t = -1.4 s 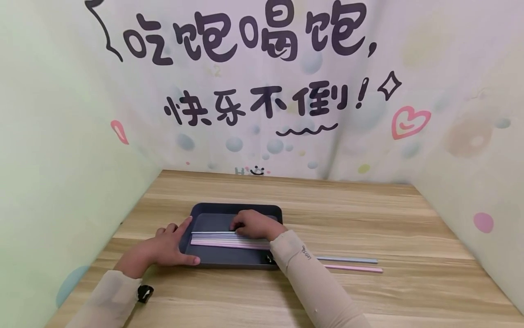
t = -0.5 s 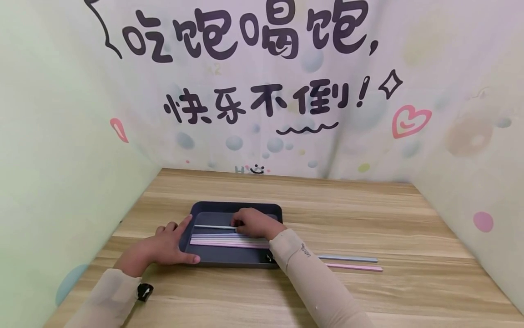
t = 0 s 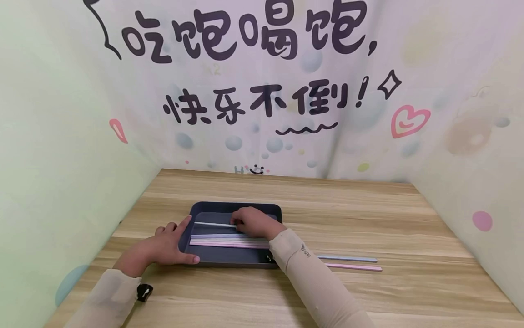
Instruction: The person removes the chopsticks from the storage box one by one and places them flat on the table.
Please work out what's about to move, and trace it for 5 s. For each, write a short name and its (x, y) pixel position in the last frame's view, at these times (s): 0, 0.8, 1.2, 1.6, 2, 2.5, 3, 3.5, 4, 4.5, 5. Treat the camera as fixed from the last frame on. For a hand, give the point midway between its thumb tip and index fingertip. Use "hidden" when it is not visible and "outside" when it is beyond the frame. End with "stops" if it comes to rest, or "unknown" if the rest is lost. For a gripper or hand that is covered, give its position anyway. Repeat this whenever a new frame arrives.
pale green chopstick: (234, 226) (233, 218) (242, 215) (256, 214) (279, 218) (310, 229) (331, 237) (330, 245) (330, 249) stops
right hand: (233, 226) (233, 217) (242, 214) (256, 213) (279, 218) (309, 229) (330, 237) (331, 244) stops

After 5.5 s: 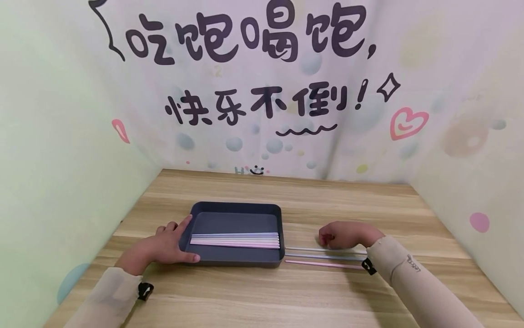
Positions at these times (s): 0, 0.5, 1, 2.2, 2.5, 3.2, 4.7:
right hand: (327, 244) (302, 232) (272, 224) (234, 226) (232, 231) stops

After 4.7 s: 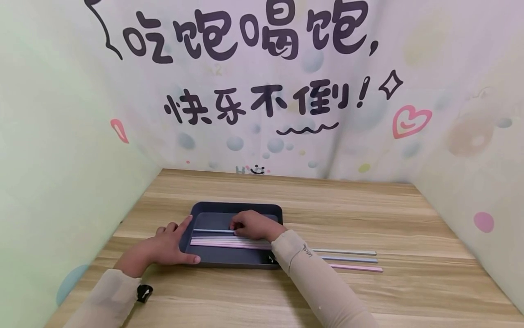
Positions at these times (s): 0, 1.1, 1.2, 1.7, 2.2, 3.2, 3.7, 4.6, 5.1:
light blue chopstick: (234, 231) (232, 218) (232, 217) (246, 214) (272, 218) (321, 232) (334, 239) (328, 244) (328, 245)
right hand: (233, 232) (232, 219) (232, 217) (246, 215) (272, 218) (322, 233) (334, 240) (328, 245) (327, 244)

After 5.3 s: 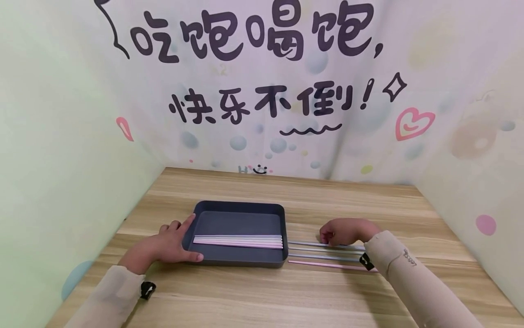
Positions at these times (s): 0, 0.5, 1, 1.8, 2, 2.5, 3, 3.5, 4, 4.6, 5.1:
right hand: (329, 244) (329, 244) (329, 243) (328, 241) (327, 238) (314, 230) (293, 227) (266, 222) (247, 225) (235, 234) (236, 235)

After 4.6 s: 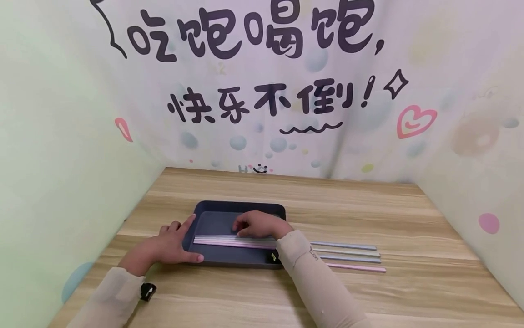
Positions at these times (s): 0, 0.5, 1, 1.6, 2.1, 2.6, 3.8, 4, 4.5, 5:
light purple chopstick: (237, 236) (237, 236) (237, 233) (237, 232) (237, 231) (237, 226) (263, 216) (279, 218) (313, 224) (330, 230)
right hand: (235, 234) (236, 235) (236, 233) (236, 232) (236, 231) (237, 226) (263, 217) (278, 218) (313, 226) (329, 231)

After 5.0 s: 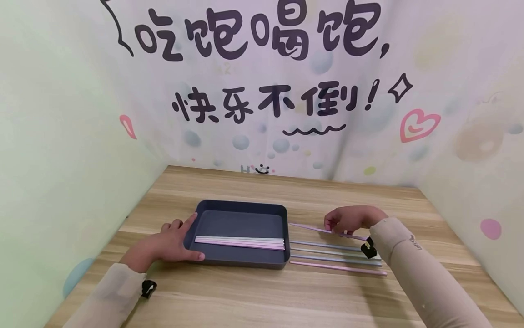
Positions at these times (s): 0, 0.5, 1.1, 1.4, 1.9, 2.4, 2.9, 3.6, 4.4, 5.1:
right hand: (331, 233) (331, 239) (331, 239) (331, 240) (331, 240) (331, 239) (329, 231) (284, 221) (244, 223) (234, 234)

